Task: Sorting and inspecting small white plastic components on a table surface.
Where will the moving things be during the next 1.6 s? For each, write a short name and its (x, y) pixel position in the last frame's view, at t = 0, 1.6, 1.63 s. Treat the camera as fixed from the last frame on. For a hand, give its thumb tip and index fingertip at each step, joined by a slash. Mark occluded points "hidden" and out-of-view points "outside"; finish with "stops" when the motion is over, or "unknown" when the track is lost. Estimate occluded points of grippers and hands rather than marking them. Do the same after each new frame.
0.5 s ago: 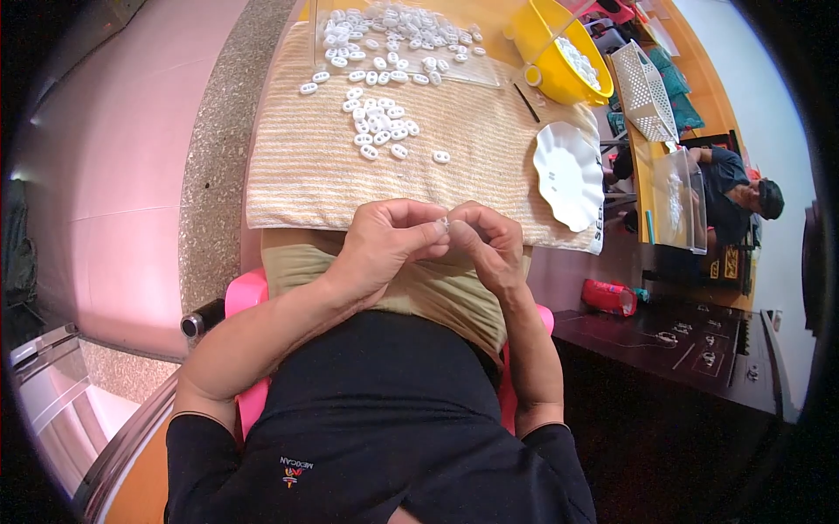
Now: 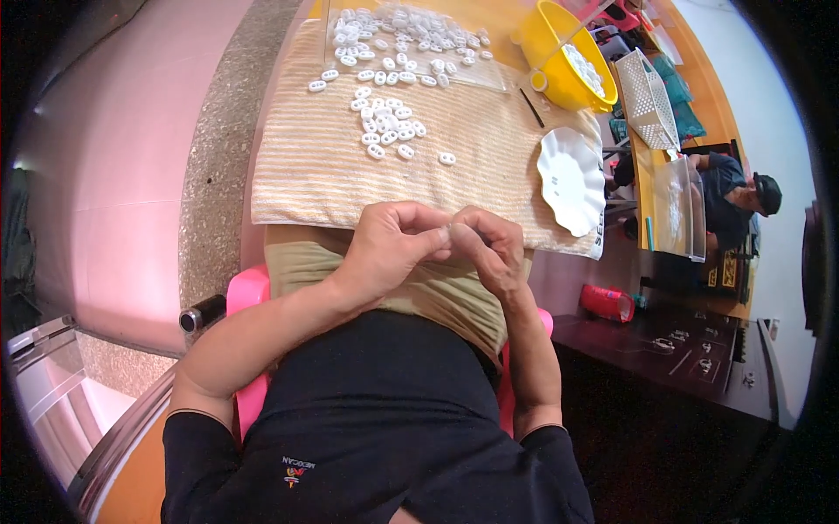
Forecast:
left hand: (448, 233)/(454, 222) (443, 216)/(444, 207) (442, 215)/(444, 206)
right hand: (457, 226)/(451, 235) (473, 211)/(469, 201) (473, 203)/(470, 195)

